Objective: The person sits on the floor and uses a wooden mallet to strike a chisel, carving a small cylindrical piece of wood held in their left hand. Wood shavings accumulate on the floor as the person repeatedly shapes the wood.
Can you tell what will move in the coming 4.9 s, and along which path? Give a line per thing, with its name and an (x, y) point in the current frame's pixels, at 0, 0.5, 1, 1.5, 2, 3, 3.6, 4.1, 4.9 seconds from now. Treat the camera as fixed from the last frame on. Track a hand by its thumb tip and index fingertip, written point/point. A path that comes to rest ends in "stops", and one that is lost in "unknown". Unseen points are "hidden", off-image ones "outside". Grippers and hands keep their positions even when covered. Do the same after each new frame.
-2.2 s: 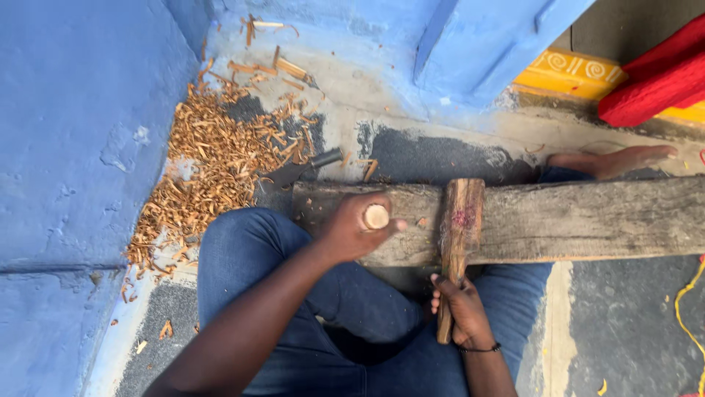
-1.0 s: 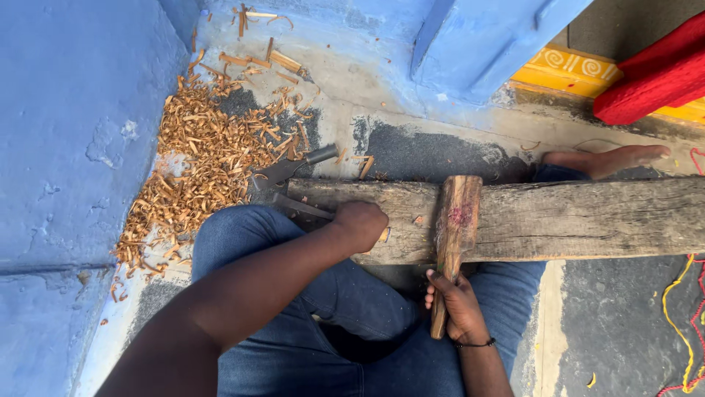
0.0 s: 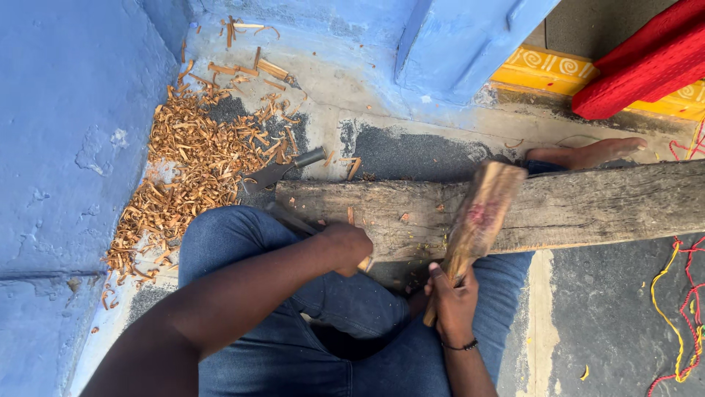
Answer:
wooden-handled chisel: (313, 234) (447, 198) (421, 165) (403, 155) (401, 185) (358, 150) (368, 150) (368, 159) (412, 193)
wooden mallet: (474, 227) (483, 231) (460, 230) (455, 228) (452, 228) (445, 230) (445, 229) stops
left hand: (350, 272)/(358, 259) (453, 218)/(453, 204) (442, 181)/(436, 170) (432, 166)/(417, 166) (439, 181)/(425, 179) (373, 157)/(369, 146) (374, 189)/(375, 179) (374, 191)/(374, 183) (394, 234)/(395, 227)
right hand: (433, 265)/(440, 265) (443, 262)/(447, 265) (430, 264)/(435, 265) (427, 264)/(432, 264) (426, 264)/(431, 265) (423, 265)/(427, 269) (424, 264)/(427, 265) stops

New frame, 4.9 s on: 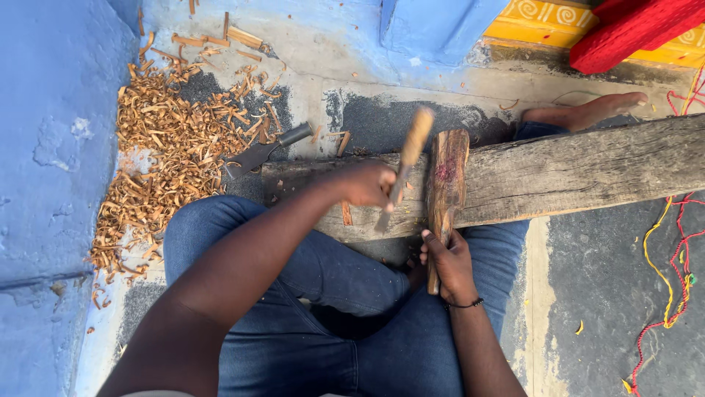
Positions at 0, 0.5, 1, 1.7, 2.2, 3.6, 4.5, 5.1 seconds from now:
wooden-handled chisel: (407, 163) (375, 169) (375, 173) (397, 156) (349, 193) (364, 147) (387, 181) (389, 199)
wooden mallet: (444, 194) (445, 195) (446, 194) (444, 195) (446, 197) (438, 197) (625, 276) (446, 239)
left hand: (390, 207)/(391, 200) (378, 211)/(374, 200) (378, 214)/(371, 202) (393, 196)/(395, 187) (367, 193)/(368, 183) (395, 160)/(379, 161) (408, 192)/(401, 176) (407, 214)/(403, 200)
right hand: (425, 232)/(427, 235) (430, 232)/(430, 236) (430, 231)/(431, 236) (426, 231)/(427, 235) (425, 234)/(428, 236) (421, 233)/(423, 236) (514, 256)/(544, 241) (462, 270)/(490, 250)

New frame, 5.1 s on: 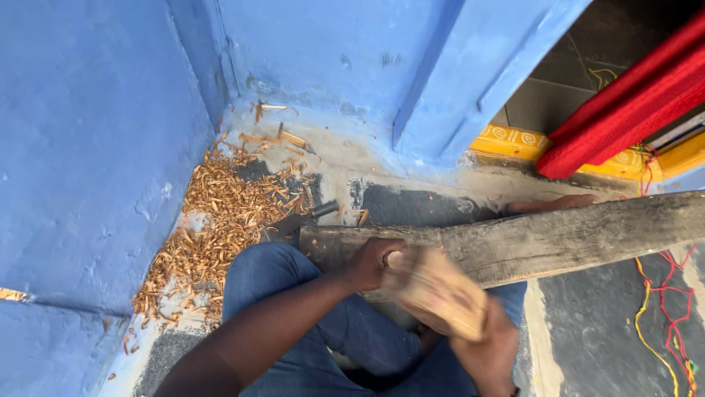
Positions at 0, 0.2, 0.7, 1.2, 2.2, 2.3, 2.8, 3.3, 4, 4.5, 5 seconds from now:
wooden-handled chisel: (392, 260) (396, 265) (344, 203) (374, 226) (394, 251) (388, 240) (389, 212) (399, 226) (379, 212) (366, 203) (390, 222)
wooden mallet: (438, 293) (555, 359) (438, 294) (483, 292) (452, 273) (460, 278) (456, 281) (512, 303) (439, 264) (468, 264) (556, 291)
left hand: (407, 273)/(403, 261) (412, 273)/(399, 268) (367, 201)/(361, 206) (397, 229)/(383, 234) (412, 256)/(401, 249) (404, 239)/(392, 239) (411, 221)/(396, 224) (419, 235)/(410, 233) (426, 253)/(422, 237) (388, 204)/(376, 216) (410, 228)/(401, 228)
right hand: (454, 321)/(473, 301) (456, 310)/(475, 299) (426, 329)/(443, 311) (447, 323)/(466, 317) (457, 308)/(468, 284) (454, 319)/(470, 300) (448, 323)/(463, 313) (482, 329)/(507, 317) (473, 298)/(485, 286) (461, 301)/(475, 304) (490, 310)/(544, 312)

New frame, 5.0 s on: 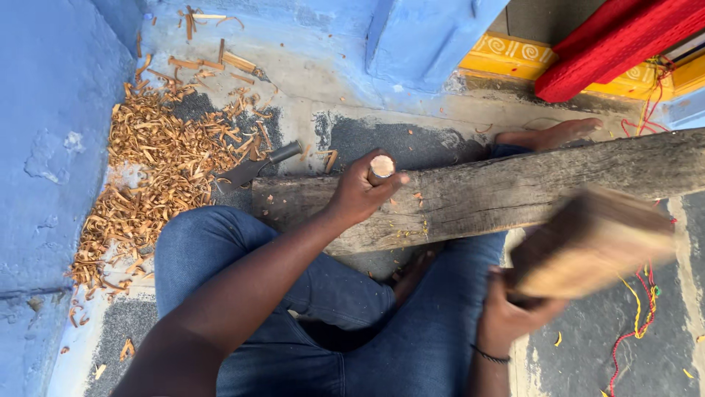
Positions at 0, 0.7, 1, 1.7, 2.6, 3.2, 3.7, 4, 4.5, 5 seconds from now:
wooden-handled chisel: (379, 171) (395, 173) (376, 158) (332, 124) (333, 140) (339, 158) (349, 151) (357, 156) (362, 152) (383, 182)
wooden mallet: (578, 251) (487, 216) (452, 202) (411, 215) (401, 210) (398, 209) (511, 180) (667, 132) (429, 177) (419, 205)
left hand: (404, 178)/(393, 178) (422, 185)/(409, 176) (423, 199)/(413, 187) (358, 126)/(347, 135) (359, 142)/(346, 151) (364, 161)/(352, 166) (377, 153)/(362, 160) (384, 158)/(370, 164) (384, 156)/(375, 155) (396, 189)/(390, 184)
right hand: (495, 269)/(561, 276) (585, 280)/(605, 271) (479, 229)/(489, 227) (406, 259)/(413, 252) (395, 251)/(393, 251) (393, 251)/(391, 251) (460, 233)/(478, 220) (688, 116)/(662, 120) (419, 228)/(428, 222) (402, 245)/(410, 234)

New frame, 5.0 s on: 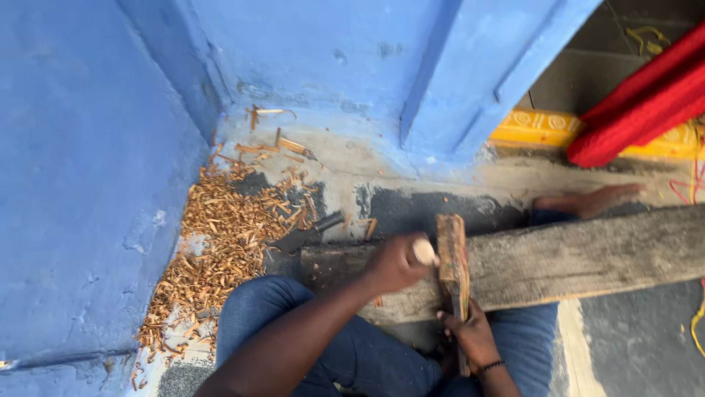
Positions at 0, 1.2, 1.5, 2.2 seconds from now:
wooden-handled chisel: (420, 254) (414, 226) (408, 224) (414, 228)
wooden mallet: (455, 273) (590, 301) (550, 315) (561, 197)
left hand: (433, 261)/(426, 256) (433, 236)/(424, 236) (429, 232)/(418, 232) (432, 239)/(426, 235)
right hand: (440, 315)/(448, 303) (507, 319)/(513, 320) (484, 318)/(494, 317) (520, 239)/(527, 229)

